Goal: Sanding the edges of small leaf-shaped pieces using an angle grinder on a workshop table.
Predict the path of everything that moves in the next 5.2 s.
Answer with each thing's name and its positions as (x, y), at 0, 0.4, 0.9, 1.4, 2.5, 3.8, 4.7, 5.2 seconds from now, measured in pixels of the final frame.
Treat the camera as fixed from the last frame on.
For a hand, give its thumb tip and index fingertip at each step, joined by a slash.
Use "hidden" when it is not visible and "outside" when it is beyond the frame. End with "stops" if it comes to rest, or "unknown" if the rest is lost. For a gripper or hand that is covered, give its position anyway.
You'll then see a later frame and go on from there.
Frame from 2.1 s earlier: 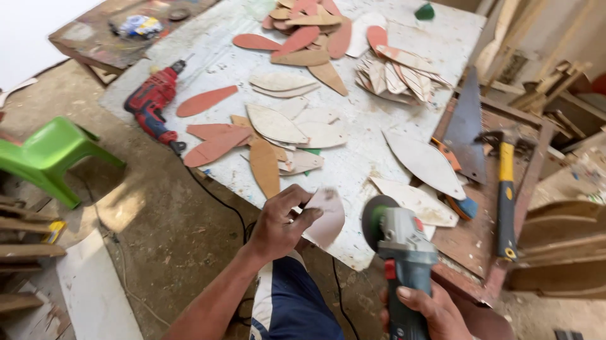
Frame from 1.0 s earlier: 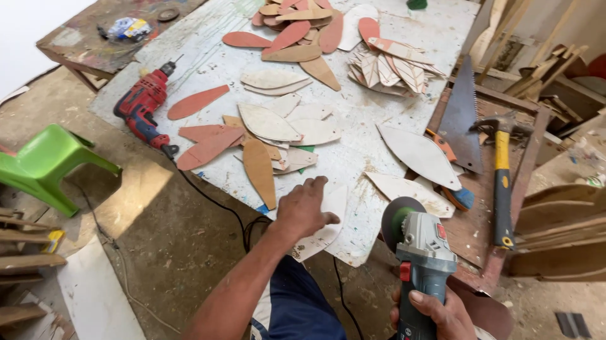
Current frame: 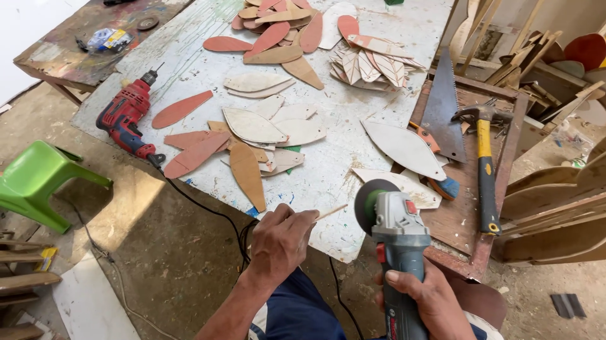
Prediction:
angle grinder: (400, 241) (378, 253) (378, 256) (373, 256) (387, 243) (382, 272) (399, 256) (435, 256)
white leaf-shaped piece: (308, 221) (289, 213) (288, 208) (302, 225) (324, 206) (315, 199) (320, 268) (327, 220)
left hand: (315, 221)/(314, 210) (312, 215)/(315, 204) (313, 214)/(320, 205) (312, 227)/(309, 227) (320, 198)/(323, 191) (313, 174)/(322, 171) (345, 226)/(347, 232) (308, 200)/(304, 199)
right hand: (389, 271)/(380, 254) (366, 288)/(364, 276) (368, 287)/(359, 278) (363, 291)/(358, 276) (386, 279)/(372, 266) (380, 323)/(373, 270) (397, 293)/(380, 276) (426, 279)/(416, 267)

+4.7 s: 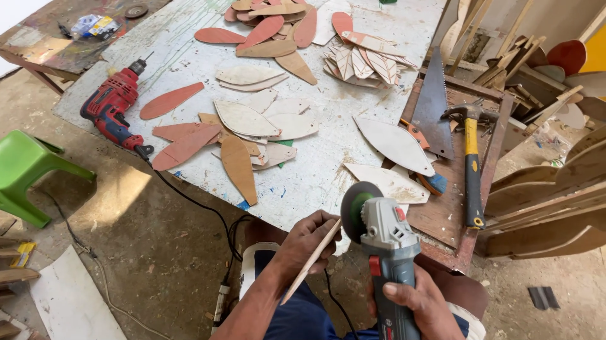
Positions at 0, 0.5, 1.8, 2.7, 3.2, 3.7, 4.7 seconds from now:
angle grinder: (389, 250) (423, 251) (494, 309) (475, 297) (432, 281) (388, 263) (389, 264)
white leaf-shaped piece: (312, 262) (319, 215) (367, 189) (355, 190) stops
tan and red leaf-shaped piece: (238, 168) (238, 168) (238, 168) (247, 169) (238, 166) (300, 192) (309, 257)
left hand: (337, 220)/(339, 227) (300, 195)/(296, 193) (351, 168)/(347, 167) (273, 162)/(231, 146) (235, 155)/(223, 147) (286, 171)/(283, 155) (317, 233)/(333, 215)
right hand: (386, 286)/(370, 270) (414, 273)/(404, 262) outside/(464, 310) (482, 318)/(487, 295) unknown

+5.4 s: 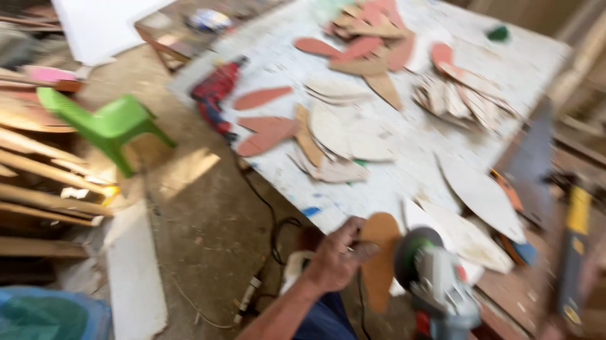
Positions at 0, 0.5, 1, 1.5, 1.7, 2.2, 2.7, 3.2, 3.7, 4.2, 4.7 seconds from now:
angle grinder: hidden hidden (434, 302) (431, 302) (438, 305) (441, 304) (450, 290) (438, 294) (432, 306) (419, 318) (413, 322)
tan and red leaf-shaped piece: (379, 257) (356, 216) (360, 209) (331, 201) (331, 206) (337, 212) (400, 234) (405, 238) (382, 206) (358, 195) (404, 229)
left hand: (378, 247)/(376, 234) (346, 213)/(341, 205) (345, 212)/(333, 194) (311, 205)/(298, 192) (316, 208)/(294, 198) (344, 224)/(339, 191) (382, 223)/(382, 217) (385, 229)/(396, 218) (353, 197)/(355, 184) (338, 181)/(342, 169) (397, 223)/(403, 217)

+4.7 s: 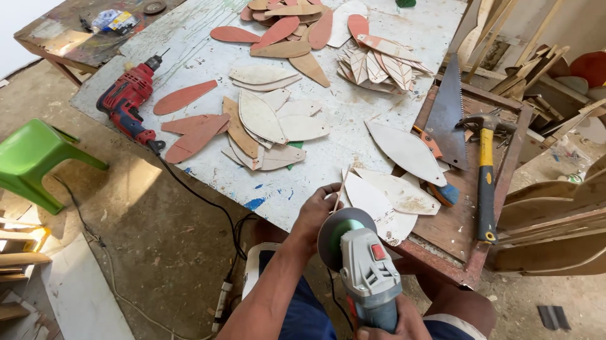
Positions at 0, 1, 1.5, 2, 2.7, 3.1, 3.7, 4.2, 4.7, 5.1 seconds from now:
angle grinder: (369, 281) (421, 260) (406, 251) (389, 262) (384, 281) (392, 285) (384, 286) (390, 283) (409, 270) (418, 265)
tan and red leaf-shaped piece: (339, 198) (319, 239) (344, 226) (339, 223) (310, 181) (314, 184) (330, 224) (332, 245) (326, 280) (336, 247)
left hand: (338, 194)/(344, 187) (311, 230)/(347, 212) (339, 212)/(347, 207) (333, 207)/(341, 203) (288, 168)/(289, 163) (299, 161)/(307, 155) (330, 198)/(338, 186) (338, 218)/(346, 208) (337, 257)/(346, 251) (326, 231)/(322, 212)
right hand: (357, 326)/(359, 285) (409, 280)/(402, 265) (394, 286)/(384, 264) (380, 297)/(372, 273) (376, 325)/(361, 285) (387, 329)/(374, 302) (377, 329)/(366, 295) (385, 324)/(373, 285) (401, 310)/(388, 288) (410, 295)/(394, 279)

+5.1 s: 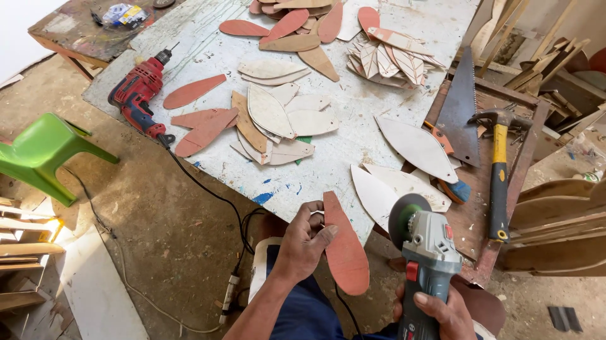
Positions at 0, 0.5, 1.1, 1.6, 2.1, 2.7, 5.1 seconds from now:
angle grinder: (428, 263) (410, 268) (400, 269) (431, 265) (436, 275) (407, 272) (415, 275)
tan and red leaf-shaped piece: (345, 244) (323, 213) (328, 216) (320, 203) (317, 209) (326, 215) (329, 50)
off-white leaf-shaped piece: (270, 112) (270, 112) (270, 112) (270, 112) (270, 112) (270, 112) (336, 167)
left hand: (335, 227)/(331, 208) (311, 219)/(337, 207) (325, 222)/(336, 216) (303, 199)/(290, 197) (325, 225)/(319, 188) (323, 219)/(324, 217) (325, 140)/(323, 125)
right hand: (419, 293)/(403, 277) (404, 315)/(382, 293) (403, 314)/(387, 267) (422, 299)/(402, 296) (424, 304)/(404, 302) (411, 311)/(388, 281) (396, 311)/(394, 281)

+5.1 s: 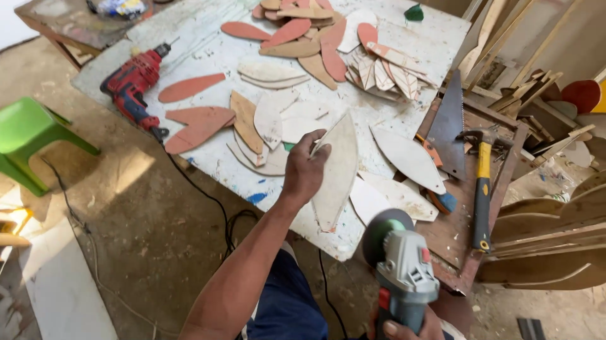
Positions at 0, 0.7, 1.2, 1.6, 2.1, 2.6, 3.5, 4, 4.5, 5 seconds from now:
angle grinder: (405, 281) (396, 274) (415, 271) (430, 257) (403, 253) (397, 272) (384, 277) (390, 255) (389, 271) (397, 264)
off-white leaf-shaped piece: (335, 172) (343, 212) (330, 249) (324, 255) (340, 195) (311, 167) (319, 181) (333, 209) (321, 185) (339, 215)
left hand: (326, 145)/(325, 130) (345, 183)/(348, 169) (342, 223)/(352, 212) (329, 234)/(340, 221) (332, 192)/(330, 182) (298, 167)/(291, 159) (307, 164)/(309, 151) (323, 188)/(325, 180) (307, 169)/(303, 159) (332, 194)/(330, 183)
right hand: (386, 316)/(384, 287) (381, 309)/(376, 287) (400, 300)/(393, 280) (414, 280)/(408, 261) (394, 287)/(382, 269) (394, 308)/(378, 286) (381, 319)/(360, 285) (380, 283)/(370, 267) (387, 305)/(368, 285) (393, 296)/(377, 274)

